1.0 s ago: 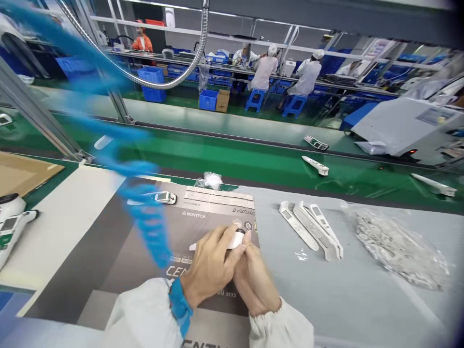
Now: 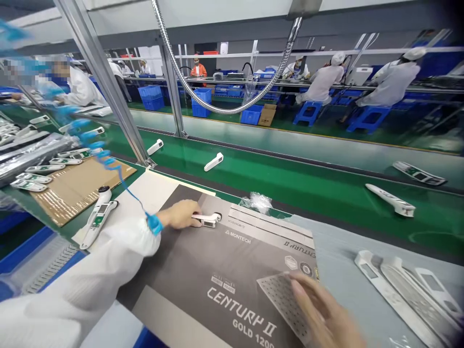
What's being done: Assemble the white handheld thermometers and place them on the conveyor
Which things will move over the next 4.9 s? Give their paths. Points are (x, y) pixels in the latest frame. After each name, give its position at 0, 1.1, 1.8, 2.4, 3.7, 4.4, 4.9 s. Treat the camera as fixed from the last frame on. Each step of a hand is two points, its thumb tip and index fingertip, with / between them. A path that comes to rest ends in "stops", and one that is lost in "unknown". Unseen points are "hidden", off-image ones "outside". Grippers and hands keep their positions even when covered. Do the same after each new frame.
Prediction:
white thermometer body with circuit board: (205, 219) (221, 224) (301, 268) (306, 302) (201, 158) stops
white thermometer body with circuit board: (390, 200) (390, 200) (390, 200) (390, 200) (300, 176) (269, 232) (236, 207)
white plastic thermometer cover: (392, 298) (366, 265) (292, 265) hidden hidden hidden hidden
left hand: (201, 222)/(203, 218) (222, 231)/(214, 247) (277, 269)/(280, 253) (278, 306)/(267, 285) (213, 179)/(213, 175) (266, 240)/(264, 227) (237, 220)/(236, 220)
right hand: (283, 276)/(279, 268) (339, 242)/(334, 243) (293, 265)/(287, 239) (305, 254)/(293, 271) (305, 186)/(314, 183) (289, 233)/(284, 224) (270, 226)/(267, 233)

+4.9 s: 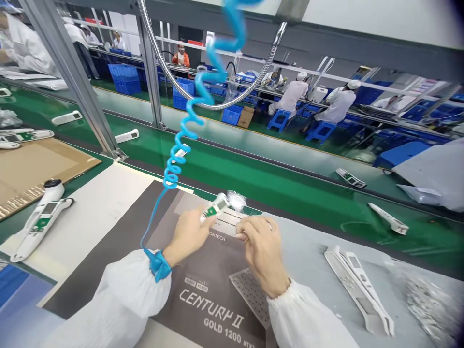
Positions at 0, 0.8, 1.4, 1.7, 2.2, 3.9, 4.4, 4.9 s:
white thermometer body with circuit board: (215, 208) (230, 240) (229, 269) (241, 270) (318, 309) (215, 164) (178, 159) (178, 159)
white thermometer body with circuit board: (41, 226) (41, 226) (41, 226) (41, 226) (41, 226) (41, 226) outside (112, 223)
white plastic thermometer cover: (352, 290) (342, 270) (342, 282) (341, 294) (280, 306) hidden hidden hidden
left hand: (214, 219)/(213, 219) (215, 232)/(210, 243) (209, 242)/(205, 255) (211, 242)/(211, 250) (262, 285)/(268, 271) (218, 173)/(214, 169) (98, 208)/(95, 206) (131, 221)/(139, 227)
right hand: (245, 224)/(241, 232) (349, 283)/(350, 282) (344, 287)/(351, 291) (335, 292)/(339, 296) (280, 317)/(290, 283) (275, 289)/(269, 279) unknown

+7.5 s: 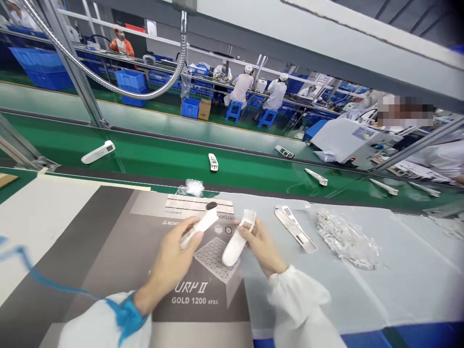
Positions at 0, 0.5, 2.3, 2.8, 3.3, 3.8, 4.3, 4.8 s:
white thermometer body with circuit board: (200, 225) (202, 239) (107, 147) stops
white thermometer body with circuit board: (213, 161) (213, 161) hidden (190, 210) (194, 236) (161, 226) (172, 227) (228, 232)
white plastic thermometer cover: (239, 239) (212, 243) hidden hidden hidden hidden hidden hidden
white plastic thermometer cover: (294, 229) (294, 229) (294, 229) (294, 229) (294, 229) (294, 229) (292, 222) (245, 262)
left hand: (200, 232)/(202, 222) (204, 247)/(209, 235) unknown
right hand: (242, 224)/(239, 219) (216, 235)/(214, 226) (217, 236)/(215, 237) (202, 221)/(198, 218) (198, 238)/(194, 244) (208, 190)/(209, 188) (295, 226)/(295, 230) (259, 283)/(251, 245)

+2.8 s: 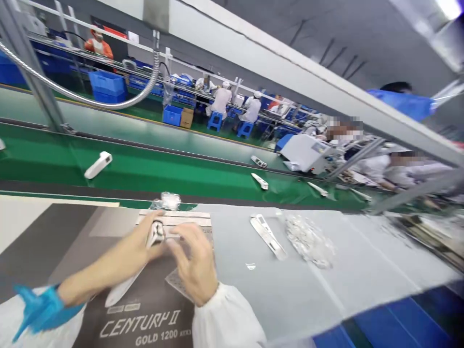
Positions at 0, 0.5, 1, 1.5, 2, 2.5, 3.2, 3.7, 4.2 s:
white thermometer body with circuit board: (155, 235) (160, 263) (121, 254) (133, 256) (196, 256) (250, 294) (257, 281) (210, 270) hidden
white plastic thermometer cover: (267, 238) (267, 238) (267, 238) (265, 231) (221, 280) (236, 300) hidden hidden hidden
left hand: (170, 239)/(167, 211) (168, 271)/(172, 240) (142, 241)/(144, 240) (152, 247)/(154, 252) (195, 256)/(200, 240) (232, 288)/(236, 281) (242, 289)/(246, 279) (209, 276)/(207, 256) unknown
right hand: (174, 242)/(169, 238) (171, 260)/(165, 267) (185, 203)/(186, 201) (267, 235)/(268, 239) (233, 302)/(227, 259) (238, 307)/(246, 274) (259, 282)/(253, 271) (228, 256)/(211, 255) (217, 215)/(214, 217)

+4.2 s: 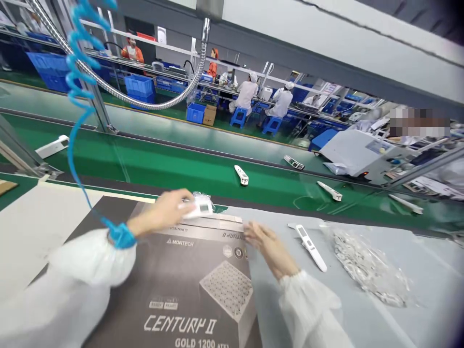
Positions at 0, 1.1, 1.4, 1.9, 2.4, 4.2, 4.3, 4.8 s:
white thermometer body with circuit board: (241, 175) (204, 234) (154, 230) (139, 258) (130, 257) hidden hidden (199, 266)
white plastic thermometer cover: (310, 246) (310, 246) (310, 246) (310, 246) (312, 254) (299, 269) (297, 267) (254, 269)
right hand: (253, 222)/(247, 223) (214, 230)/(212, 233) (207, 200)/(206, 205) (268, 213)/(266, 207) (311, 244)/(306, 241) (304, 258)/(305, 253) (297, 251)/(302, 248) (258, 249)/(251, 245)

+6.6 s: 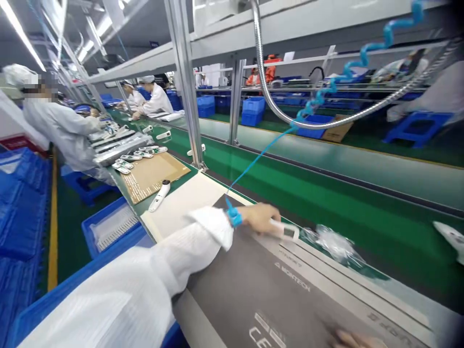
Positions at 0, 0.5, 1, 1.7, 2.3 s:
white thermometer body with circuit board: (283, 229) (270, 176) stops
white thermometer body with circuit board: (160, 196) (160, 196) (182, 189) (280, 241) (256, 225)

